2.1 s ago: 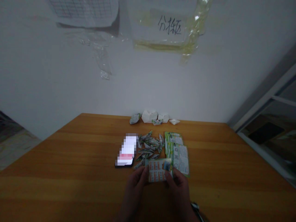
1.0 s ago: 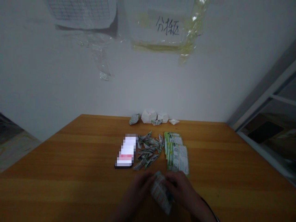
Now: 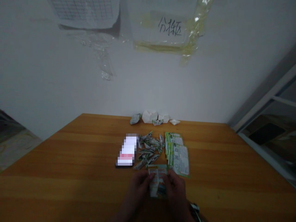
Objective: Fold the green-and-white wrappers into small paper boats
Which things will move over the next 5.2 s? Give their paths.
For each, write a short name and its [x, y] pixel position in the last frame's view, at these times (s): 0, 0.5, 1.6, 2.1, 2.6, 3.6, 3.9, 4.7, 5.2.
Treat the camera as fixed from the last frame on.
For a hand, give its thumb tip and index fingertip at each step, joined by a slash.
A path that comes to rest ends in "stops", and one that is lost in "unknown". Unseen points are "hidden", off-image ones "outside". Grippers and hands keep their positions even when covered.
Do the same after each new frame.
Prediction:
green-and-white paper wrapper: [158, 181] [162, 173] [158, 167] [157, 170] [158, 170] [163, 179] [162, 184] [159, 186] [160, 187]
right hand: [164, 175]/[165, 184] [168, 169]/[166, 174] [165, 177]/[164, 179] [161, 176]/[165, 184] [162, 175]/[168, 184] [163, 171]/[158, 174] [161, 175]/[159, 178] [162, 177]/[163, 187] [165, 180]/[165, 189]

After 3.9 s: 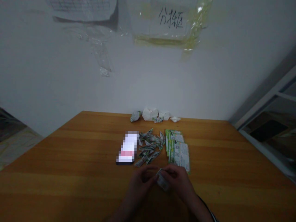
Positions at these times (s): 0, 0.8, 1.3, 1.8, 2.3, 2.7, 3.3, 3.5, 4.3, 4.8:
green-and-white paper wrapper: [163, 181] [159, 182] [160, 183] [160, 183] [159, 184] [161, 181] [163, 176] [161, 175] [154, 183] [154, 175]
left hand: [160, 176]/[160, 170] [156, 169]/[157, 174] [153, 174]/[153, 177] [153, 174]/[153, 174] [155, 173]/[152, 178] [158, 172]/[158, 181] [160, 176]/[162, 181] [159, 174]/[160, 180] [155, 176]/[161, 179] [160, 182]/[159, 173]
right hand: [161, 172]/[160, 175] [162, 174]/[164, 183] [166, 176]/[166, 185] [166, 179]/[164, 186] [165, 179]/[164, 188] [166, 175]/[166, 184] [168, 171]/[169, 181] [168, 169]/[169, 180] [156, 187]/[155, 169] [163, 173]/[163, 176]

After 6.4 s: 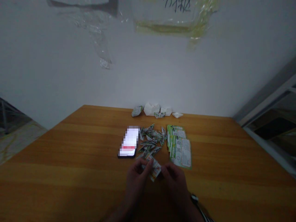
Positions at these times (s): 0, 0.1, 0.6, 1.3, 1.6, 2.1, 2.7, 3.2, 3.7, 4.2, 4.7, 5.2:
green-and-white paper wrapper: [153, 168] [154, 168] [154, 169] [154, 170] [154, 172] [155, 171] [156, 170] [157, 167] [159, 165] [156, 167] [155, 169] [160, 164]
left hand: [154, 162]/[151, 169] [154, 162]/[151, 170] [155, 162]/[151, 171] [156, 164]/[151, 172] [156, 163]/[148, 165] [157, 165]/[147, 158] [159, 164]/[153, 156] [154, 163]/[155, 158] [144, 152]/[143, 149] [156, 164]/[159, 173] [158, 165]/[155, 155] [159, 166]/[164, 172]
right hand: [162, 166]/[160, 175] [162, 167]/[161, 177] [163, 170]/[162, 179] [164, 173]/[164, 185] [164, 173]/[165, 187] [163, 170]/[165, 182] [163, 170]/[162, 181] [164, 167]/[163, 177] [166, 166]/[167, 178] [164, 169]/[165, 180] [162, 170]/[163, 182] [160, 174]/[159, 178]

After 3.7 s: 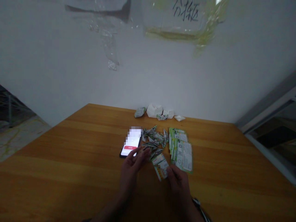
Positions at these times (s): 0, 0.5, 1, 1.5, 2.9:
left hand: [147, 153]/[145, 150] [158, 165]/[160, 174] [160, 167]/[156, 157] [161, 167]/[165, 174] [158, 171]/[160, 170]
right hand: [167, 168]/[168, 180] [166, 171]/[166, 182] [163, 172]/[164, 184] [162, 176]/[160, 180] [165, 171]/[163, 170]

